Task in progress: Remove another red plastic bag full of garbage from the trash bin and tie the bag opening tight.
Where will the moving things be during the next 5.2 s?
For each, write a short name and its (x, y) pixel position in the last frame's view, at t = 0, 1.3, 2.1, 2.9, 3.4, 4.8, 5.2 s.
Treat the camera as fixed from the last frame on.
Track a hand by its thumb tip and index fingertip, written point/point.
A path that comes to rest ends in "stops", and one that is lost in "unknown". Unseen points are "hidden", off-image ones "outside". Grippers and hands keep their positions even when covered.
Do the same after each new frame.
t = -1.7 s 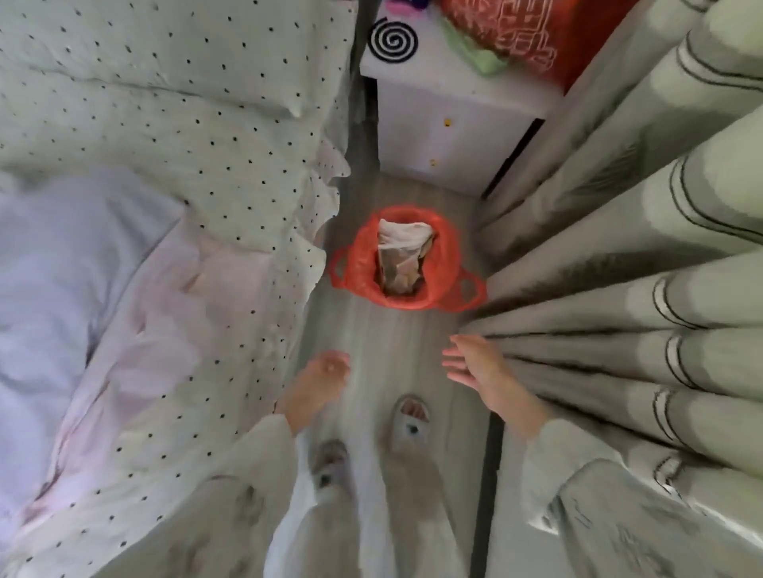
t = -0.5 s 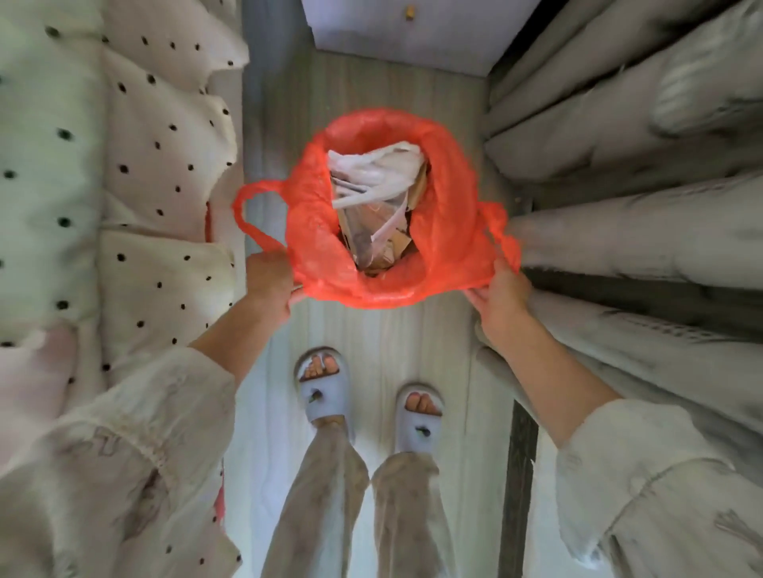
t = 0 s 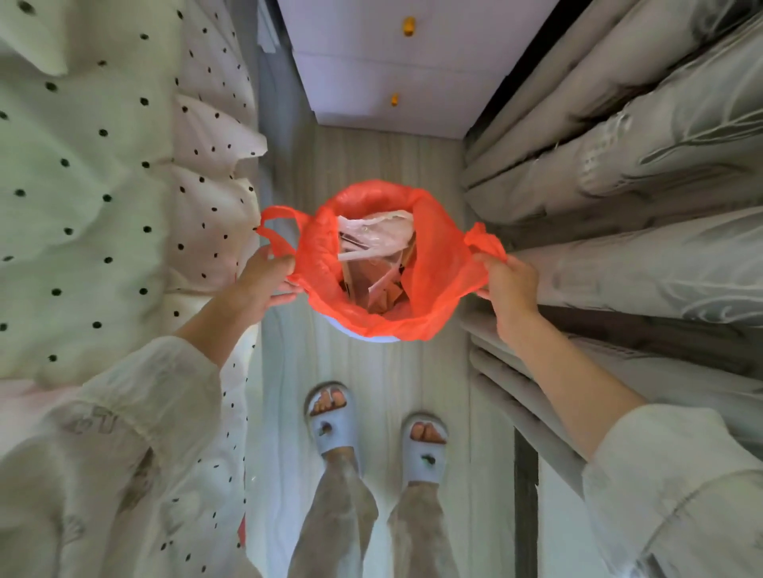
red plastic garbage bag: (381, 262) (414, 279) hidden outside outside (412, 476) (409, 466)
left hand: (295, 263)/(298, 253) (266, 182)/(265, 199) unknown
right hand: (476, 257)/(469, 259) (557, 208)/(565, 236) unknown

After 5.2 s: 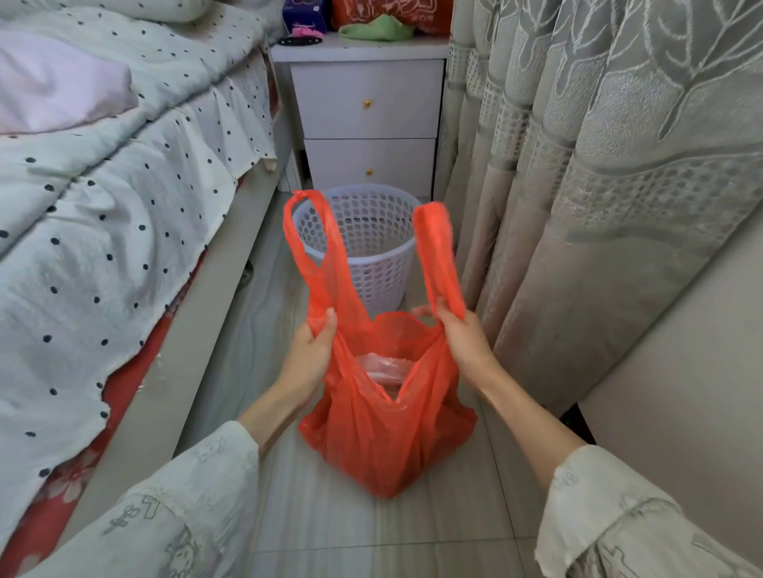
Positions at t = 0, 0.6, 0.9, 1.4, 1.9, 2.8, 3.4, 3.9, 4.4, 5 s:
red plastic garbage bag: (386, 399) (387, 428) (390, 426) (396, 450) (400, 450) (388, 432) (391, 427) (387, 454) (384, 459) (379, 457)
left hand: (332, 309)/(349, 321) (359, 344)/(369, 350) (340, 307)/(350, 327) (409, 367)/(401, 389) (380, 362)/(393, 370) (367, 293)/(370, 295) (340, 305)/(333, 286) (290, 353)/(297, 356) (290, 328)/(295, 319) (320, 373)/(324, 388)
right hand: (433, 298)/(414, 315) (428, 337)/(420, 345) (427, 359)/(431, 362) (424, 315)/(416, 350) (403, 368)/(405, 376) (413, 350)/(404, 346) (489, 304)/(485, 337) (512, 350)/(508, 392) (469, 338)/(474, 351) (418, 374)/(411, 384)

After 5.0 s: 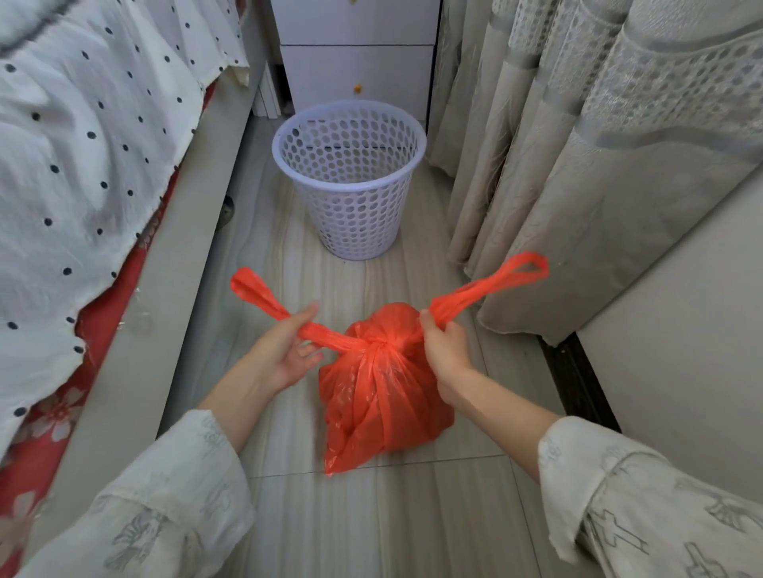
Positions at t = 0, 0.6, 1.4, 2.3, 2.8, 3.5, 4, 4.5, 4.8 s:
red plastic garbage bag: (381, 387) (358, 403) (406, 407) (394, 399) (404, 399) (403, 418) (398, 418) (395, 422) (388, 420)
left hand: (317, 307)/(322, 322) (286, 291)/(300, 312) (364, 296)/(371, 316) (380, 330)/(353, 355) (385, 360)/(394, 349) (401, 369)/(399, 369) (396, 366)/(397, 365) (384, 352)/(385, 361) (382, 365)/(393, 334)
right hand: (420, 306)/(412, 317) (388, 307)/(402, 350) (393, 338)/(387, 356) (404, 320)/(399, 340) (404, 368)/(400, 366) (405, 357)/(404, 359) (400, 355)/(391, 352) (403, 357)/(394, 347) (400, 370)/(389, 362)

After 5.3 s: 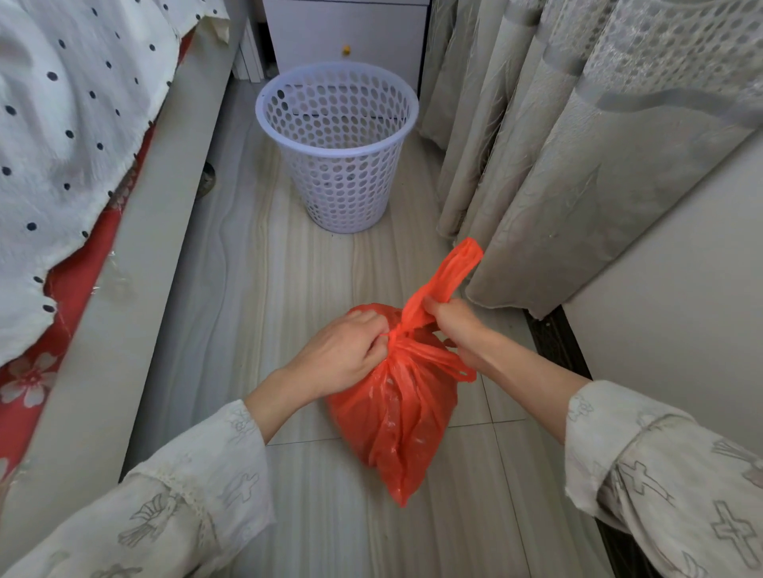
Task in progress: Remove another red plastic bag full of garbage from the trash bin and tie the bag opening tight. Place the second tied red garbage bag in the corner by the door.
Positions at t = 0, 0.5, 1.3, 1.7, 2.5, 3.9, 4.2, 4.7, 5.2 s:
red plastic garbage bag: (396, 391) (418, 347) (391, 410) hidden hidden hidden hidden hidden hidden
left hand: (386, 337)/(379, 346) (380, 329)/(369, 340) (335, 396)/(321, 400) unknown
right hand: (422, 297)/(416, 310) (473, 291)/(474, 285) (426, 282)/(411, 311) unknown

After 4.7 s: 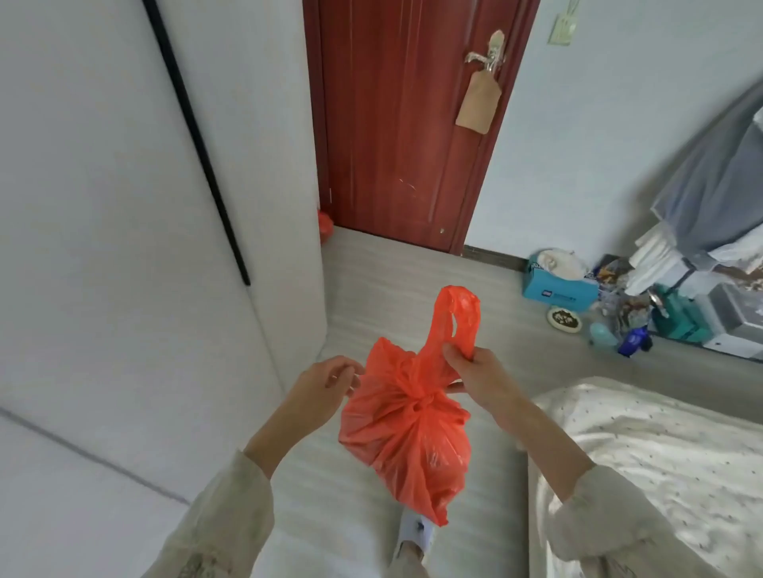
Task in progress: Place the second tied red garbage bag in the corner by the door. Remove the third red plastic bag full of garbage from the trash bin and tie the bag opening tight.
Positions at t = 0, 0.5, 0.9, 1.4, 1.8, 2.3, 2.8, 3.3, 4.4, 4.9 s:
red plastic garbage bag: (408, 423) (446, 272) (418, 212) (390, 180) (358, 177) (302, 211) (291, 241) (295, 241) (295, 241) hidden
left hand: (348, 367)/(365, 375) (396, 222)/(407, 221) (391, 165)/(400, 162) (361, 151)/(368, 145) (343, 156)/(347, 152) (300, 188)/(302, 181) (300, 222)/(302, 221) (299, 217)/(301, 218) (397, 190)/(392, 189) (441, 227)/(433, 228)
right hand: (442, 346)/(431, 359) (452, 194)/(446, 208) (428, 149)/(427, 163) (386, 130)/(386, 141) (345, 137)/(347, 147) (300, 180)/(303, 186) (285, 214)/(288, 219) (292, 207)/(291, 211) (366, 176)/(374, 172) (393, 216)/(403, 217)

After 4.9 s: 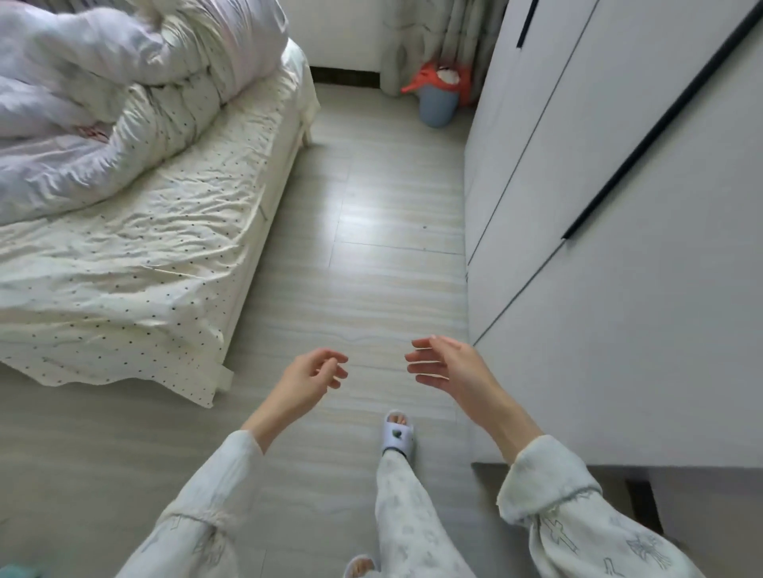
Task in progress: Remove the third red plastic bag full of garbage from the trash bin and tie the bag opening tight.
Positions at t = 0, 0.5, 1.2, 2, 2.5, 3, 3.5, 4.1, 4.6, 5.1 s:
red plastic garbage bag: (441, 80) (441, 80) (441, 80) (441, 80) (441, 80) (441, 80) (442, 71) (442, 69) (443, 68) (445, 54)
left hand: (333, 360)/(347, 361) (345, 137)/(357, 136) (355, 3)/(364, 0) outside (403, 31)/(405, 38) (410, 79)/(411, 80) (412, 65)/(417, 64) (409, 53)/(413, 50) (413, 48)/(418, 46) (421, 37)/(425, 35)
right hand: (429, 336)/(411, 347) (418, 116)/(404, 124) outside outside (442, 31)/(439, 39) (442, 87)/(441, 84) (446, 82)/(444, 86) (463, 78)/(458, 79) (482, 65)/(476, 71) (477, 42)/(473, 39)

